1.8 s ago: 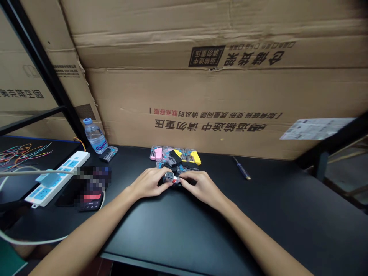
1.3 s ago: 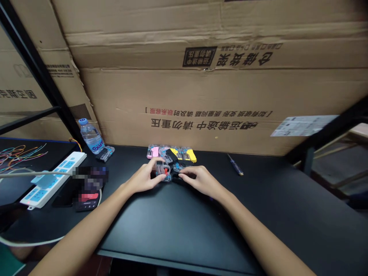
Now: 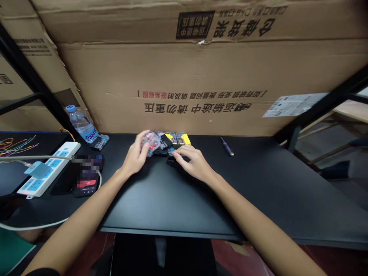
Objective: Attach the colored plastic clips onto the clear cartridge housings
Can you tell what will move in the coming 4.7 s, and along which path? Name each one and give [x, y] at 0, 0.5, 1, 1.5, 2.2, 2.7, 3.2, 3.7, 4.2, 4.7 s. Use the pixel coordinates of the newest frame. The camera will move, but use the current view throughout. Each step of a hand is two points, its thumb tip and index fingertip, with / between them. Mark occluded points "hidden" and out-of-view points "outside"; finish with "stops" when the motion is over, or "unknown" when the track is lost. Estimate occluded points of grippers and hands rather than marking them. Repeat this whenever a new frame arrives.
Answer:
clear plastic housing with red trigger: [151, 143] [131, 141] [132, 137] stops
black plastic grip clip: [172, 161] [171, 162] [172, 161] [172, 161] [160, 160] [158, 163] [160, 162] [162, 164] stops
small dark blue screwdriver: [227, 146] [227, 146] [227, 146] [227, 146] [227, 146] [227, 146] [227, 146] [225, 146] [224, 145] [204, 138]
left hand: [148, 144]/[149, 132] [138, 147]/[135, 139] [140, 148]/[139, 140] [138, 144]/[139, 134] [163, 165]/[162, 160] [160, 164]/[159, 164] [163, 164]/[165, 162] [165, 169]/[169, 161] stops
right hand: [173, 153]/[171, 158] [174, 153]/[172, 157] [172, 161]/[173, 160] [169, 161]/[170, 162] [164, 161]/[165, 163] [164, 164]/[163, 167] [166, 163]/[166, 165] [219, 136]/[224, 131] [218, 147]/[222, 140] [206, 131]/[201, 130]

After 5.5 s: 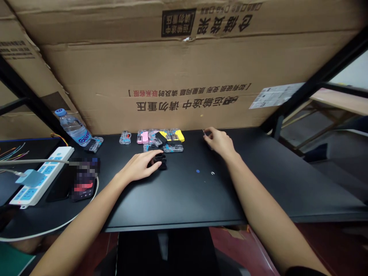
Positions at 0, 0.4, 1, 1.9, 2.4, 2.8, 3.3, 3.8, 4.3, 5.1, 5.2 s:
clear plastic housing with red trigger: [125, 138] [125, 138] [125, 138] [137, 139] [150, 145] [152, 147] [153, 149] [151, 143] [152, 146] [151, 150] [151, 150]
black plastic grip clip: [159, 162] [159, 161] [171, 151] [169, 150] [169, 149] [167, 150] [166, 152] [169, 144] [171, 146] [167, 148] [165, 147]
left hand: [160, 163]/[163, 153] [160, 163]/[163, 153] [147, 145]/[145, 139] [141, 138]/[139, 140] [153, 145]/[149, 145] [152, 145]/[152, 148] [154, 147]/[153, 150] [155, 149]/[153, 142] [148, 143]/[150, 145] [155, 146]/[155, 141] [155, 146]/[155, 142]
right hand: [205, 137]/[204, 133] [206, 134]/[206, 132] [165, 152]/[162, 145] [164, 152]/[163, 147] [166, 149]/[164, 146] [165, 151]/[163, 151] [164, 152]/[163, 154] [170, 147]/[167, 138] [170, 151]/[176, 143] [168, 144]/[168, 149] [166, 147]/[167, 150]

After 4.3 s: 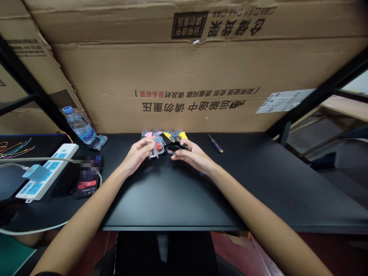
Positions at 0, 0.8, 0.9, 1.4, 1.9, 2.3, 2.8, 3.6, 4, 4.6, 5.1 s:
clear plastic housing with red trigger: [157, 146] [156, 150] [156, 151] [158, 150] [160, 149] [160, 150] [161, 154] [159, 153] stops
black plastic grip clip: [175, 147] [172, 150] [170, 148] [170, 150] [170, 150] [169, 151] stops
left hand: [154, 143]/[155, 145] [160, 147]/[160, 142] [160, 147]/[160, 143] [160, 148]/[159, 137] [160, 148]/[159, 135] [162, 151]/[161, 140] [163, 154]/[164, 144] [161, 151]/[162, 142] stops
right hand: [175, 152]/[181, 145] [174, 146]/[173, 151] [171, 148]/[171, 151] [167, 151]/[164, 149] [168, 150]/[164, 147] [167, 151]/[163, 149] [167, 153]/[164, 153] [169, 152]/[165, 149] [170, 153]/[164, 149] [168, 156]/[166, 150] [168, 158]/[166, 151]

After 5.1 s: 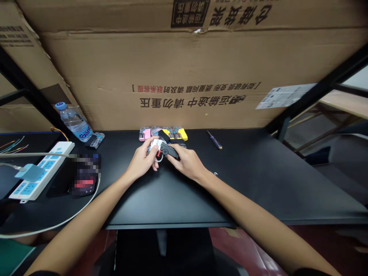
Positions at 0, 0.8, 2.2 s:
clear plastic housing with red trigger: [157, 149] [157, 150] [159, 138]
black plastic grip clip: [169, 150] [171, 149] [170, 140]
right hand: [166, 155]/[165, 148] [166, 152]/[165, 150] [171, 144]/[168, 135]

